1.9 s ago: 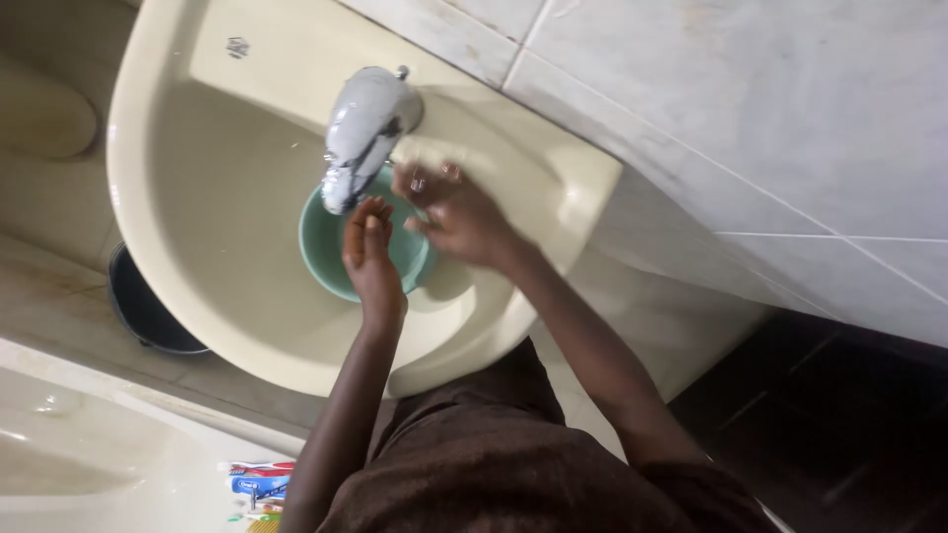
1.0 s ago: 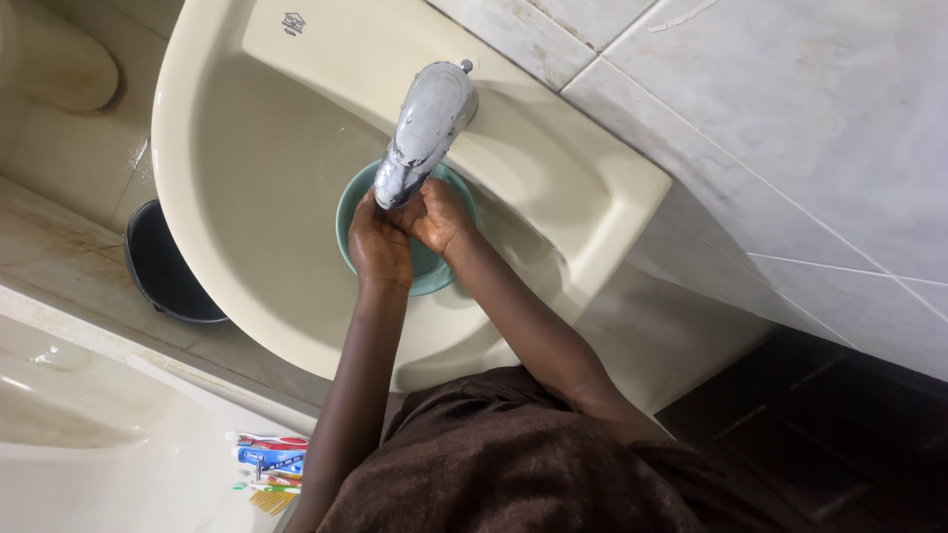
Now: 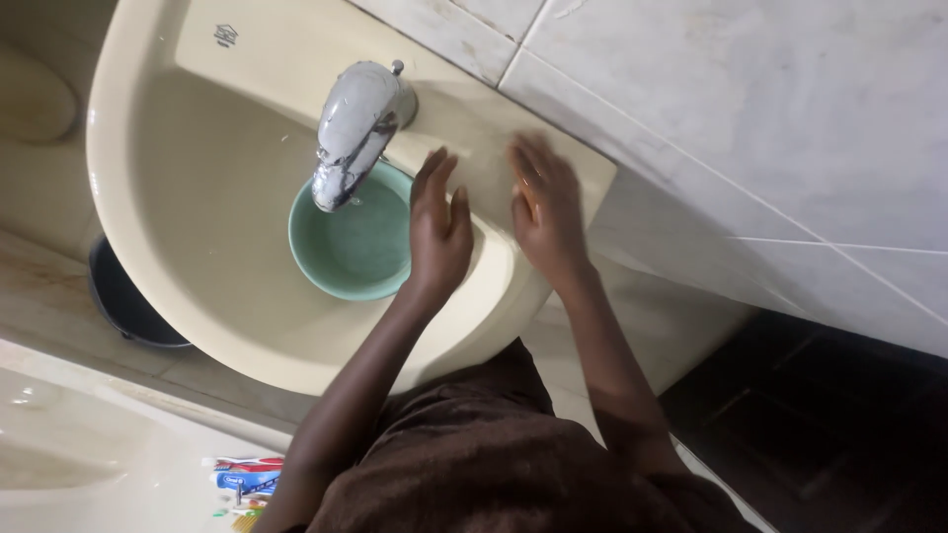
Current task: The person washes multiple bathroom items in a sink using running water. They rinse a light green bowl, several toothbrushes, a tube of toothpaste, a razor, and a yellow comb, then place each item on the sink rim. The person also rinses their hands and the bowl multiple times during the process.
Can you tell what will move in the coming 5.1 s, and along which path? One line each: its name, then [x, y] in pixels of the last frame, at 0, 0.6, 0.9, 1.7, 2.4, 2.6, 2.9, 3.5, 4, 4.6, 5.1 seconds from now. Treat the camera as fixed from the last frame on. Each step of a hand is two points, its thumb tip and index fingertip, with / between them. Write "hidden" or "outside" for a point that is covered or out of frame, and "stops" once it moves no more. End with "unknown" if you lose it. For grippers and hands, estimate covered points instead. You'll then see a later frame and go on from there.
blue disposable razor: [256, 484] [256, 484] [256, 484] [256, 484] [256, 484] [256, 484] [256, 484] [256, 484] outside [219, 519] [344, 411]
left hand: [459, 190]/[452, 155] [408, 208]/[399, 186] [413, 202]/[405, 179] [446, 215]/[430, 187] [336, 409]/[290, 386] [230, 509]/[178, 496] outside outside outside outside outside/[302, 519]
right hand: [506, 184]/[506, 142] [503, 197]/[518, 140] [426, 174]/[433, 110] [493, 180]/[502, 124] [360, 403]/[317, 384] [263, 510]/[204, 505] outside outside outside outside outside

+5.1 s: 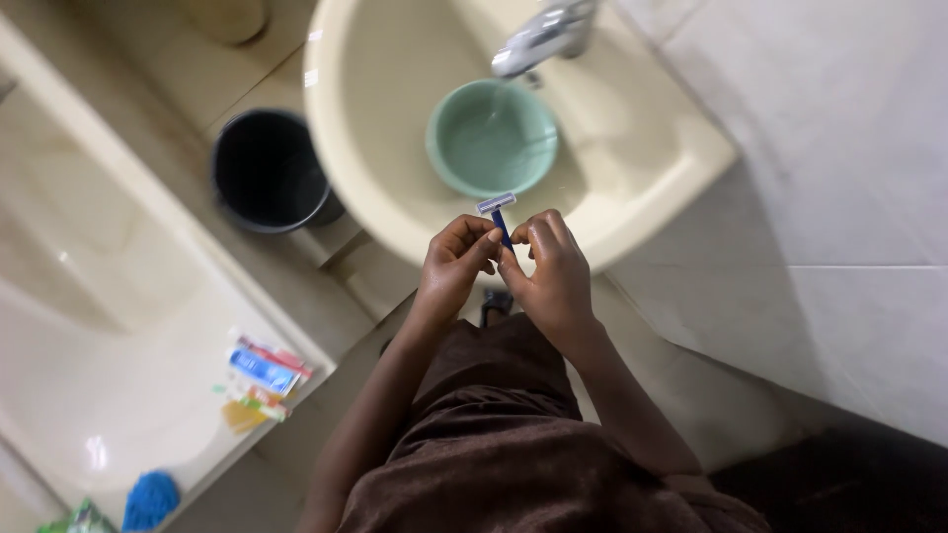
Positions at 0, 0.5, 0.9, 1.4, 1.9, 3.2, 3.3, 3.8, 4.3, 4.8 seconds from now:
blue disposable razor: [502, 224] [673, 174] [685, 149] [680, 126] stops
blue, white and pink toothbrush: [281, 350] [281, 350] [281, 350] [281, 350] [281, 350] [281, 350] [269, 359] [265, 363] [268, 346] [373, 290]
left hand: [494, 233]/[496, 234] [668, 178]/[668, 167] [706, 168]/[701, 146] [661, 199]/[657, 176] [396, 297]/[389, 277] [259, 373]/[262, 366] [260, 373]/[263, 367] [267, 370]/[269, 369] [247, 357]/[252, 354] [364, 310]/[372, 305]
right hand: [499, 253]/[517, 240] [711, 172]/[726, 165] [744, 146]/[748, 137] [671, 196]/[678, 181] [401, 293]/[388, 281] [279, 357]/[285, 353] [279, 358]/[285, 355] [274, 367]/[282, 363] [268, 352]/[269, 350] [385, 321]/[382, 302]

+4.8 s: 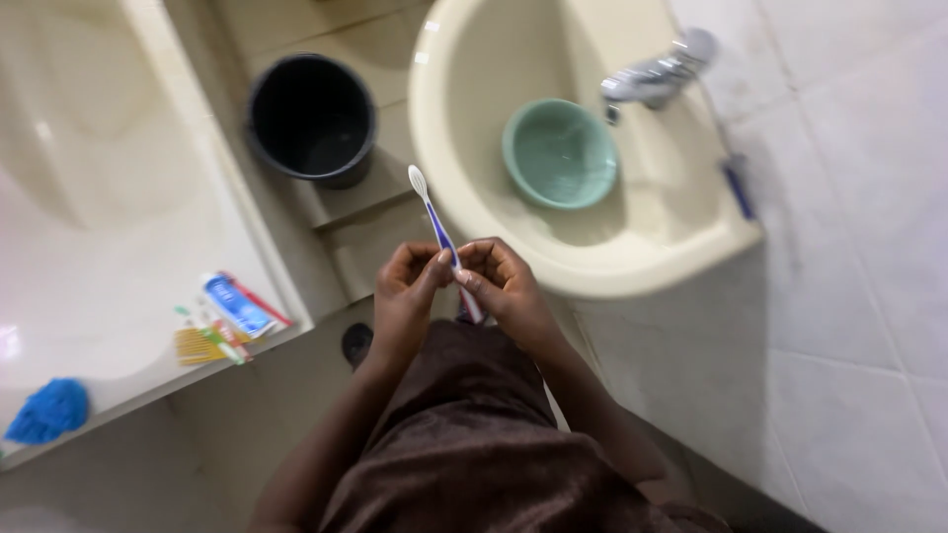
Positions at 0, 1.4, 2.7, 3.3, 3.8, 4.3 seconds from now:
blue, white and pink toothbrush: [446, 244] [724, 216] stops
red toothbrush: [258, 302] [258, 302] [258, 302] [304, 288] [305, 276] [533, 247]
left hand: [445, 258]/[447, 258] [688, 244]/[686, 232] [290, 306]/[289, 303] [285, 294]/[294, 293] [284, 281]/[291, 279] [550, 267]/[542, 263]
right hand: [462, 277]/[460, 258] [723, 242]/[749, 219] [299, 299]/[295, 287] [296, 300]/[301, 294] [299, 298]/[303, 281] [552, 285]/[560, 260]

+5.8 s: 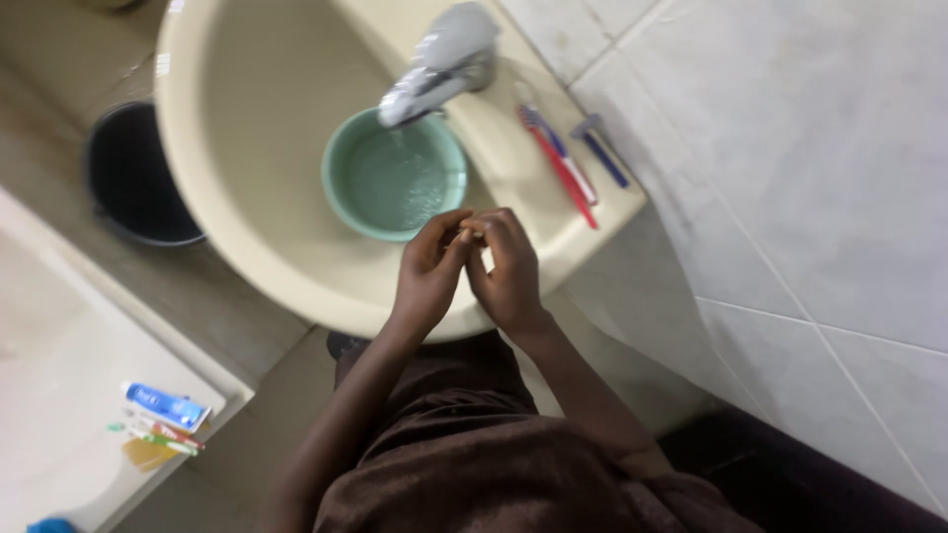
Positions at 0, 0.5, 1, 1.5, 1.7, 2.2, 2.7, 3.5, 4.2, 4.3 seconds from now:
red toothbrush: [560, 167] [560, 167] [560, 167] [560, 167] [560, 167] [560, 167] [560, 167] [560, 167] [522, 170] [523, 171]
blue Oral-B toothpaste tube: [166, 406] [166, 406] [166, 406] [142, 404] [130, 413] [88, 444] [264, 345] [500, 183] [498, 169] [498, 169]
left hand: [467, 239]/[468, 215] [195, 365]/[194, 343] [171, 439]/[165, 440] [167, 422]/[169, 416] [151, 437]/[154, 430] [81, 452]/[103, 439] [254, 348]/[265, 343] [487, 196]/[489, 205] [482, 196]/[478, 210] [491, 194]/[486, 209]
right hand: [464, 238]/[466, 226] [192, 373]/[180, 363] [167, 435]/[151, 425] [177, 408]/[187, 393] [168, 414]/[176, 406] [125, 451]/[142, 427] [275, 346]/[281, 337] [513, 210]/[522, 175] [532, 197]/[541, 188] [533, 196]/[542, 190]

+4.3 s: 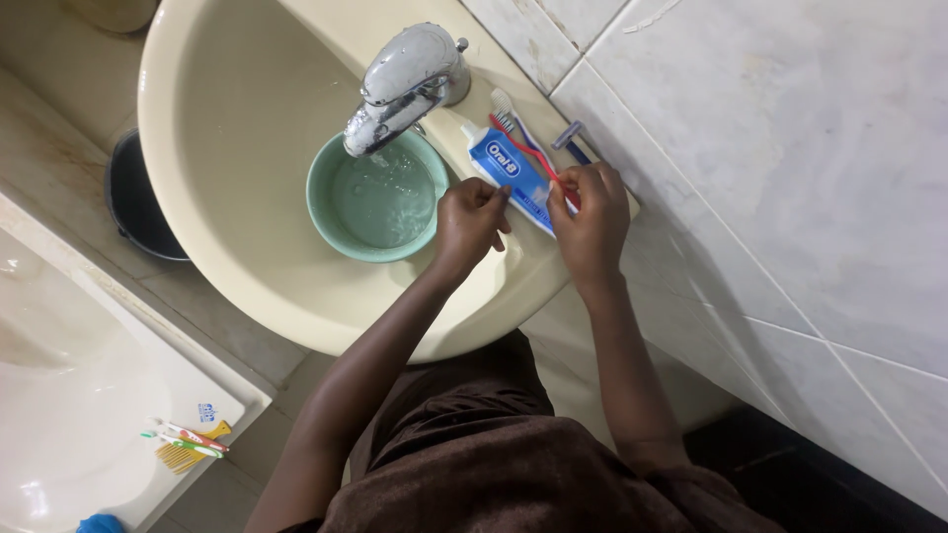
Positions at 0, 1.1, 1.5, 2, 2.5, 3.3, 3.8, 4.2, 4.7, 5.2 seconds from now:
green and white toothbrush: [182, 444] [182, 444] [182, 444] [182, 444] [182, 444] [182, 444] [189, 444] [140, 470] [126, 417] [285, 303]
left hand: [508, 188]/[504, 204] [508, 187]/[512, 181] [496, 207]/[496, 198] [475, 234]/[478, 223] [238, 364]/[244, 355] [194, 464]/[189, 470] [225, 450]/[222, 455] [179, 489]/[176, 489] [146, 465]/[157, 447] [287, 336]/[298, 324]
right hand: [553, 188]/[563, 181] [548, 195]/[551, 187] [522, 200]/[521, 190] [497, 231]/[495, 221] [250, 362]/[238, 356] [168, 475]/[159, 473] [203, 463]/[198, 454] [152, 496]/[159, 480] [137, 463]/[153, 441] [300, 344]/[303, 326]

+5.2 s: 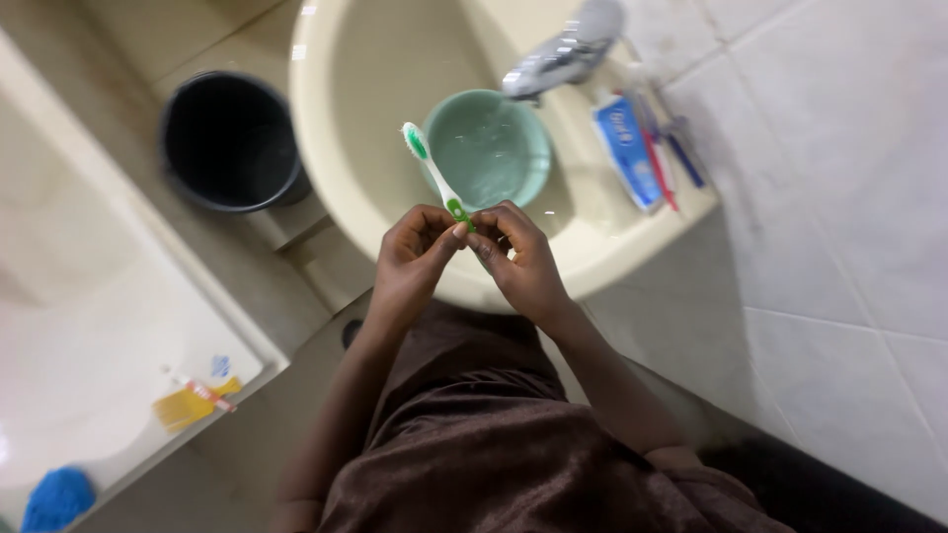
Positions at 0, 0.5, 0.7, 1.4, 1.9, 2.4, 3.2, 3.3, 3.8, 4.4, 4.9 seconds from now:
green and white toothbrush: [453, 204] [413, 218] [320, 267] [173, 377] [181, 364] [176, 373] [176, 373] [176, 373] [176, 373] hidden hidden
chrome faucet lever: [585, 36] [585, 36] [585, 36] [585, 36] [585, 36] [585, 36] [531, 90] [530, 94] [510, 97] stops
left hand: [459, 228]/[458, 226] [425, 239]/[421, 236] [338, 285]/[337, 283] [190, 390]/[194, 386] [185, 386]/[189, 386] [190, 376]/[199, 365] [514, 131]/[526, 70] [519, 112]/[538, 52] [439, 136]/[445, 107] [386, 143]/[400, 140] [417, 159]/[425, 154]
right hand: [465, 240]/[465, 227] [427, 256]/[427, 241] [349, 299]/[340, 277] [189, 392]/[197, 377] [199, 376]/[196, 358] [192, 388]/[188, 374] [524, 144]/[536, 84] [531, 128]/[548, 62] [476, 158]/[481, 122] [438, 170]/[430, 163] [462, 188]/[454, 183]

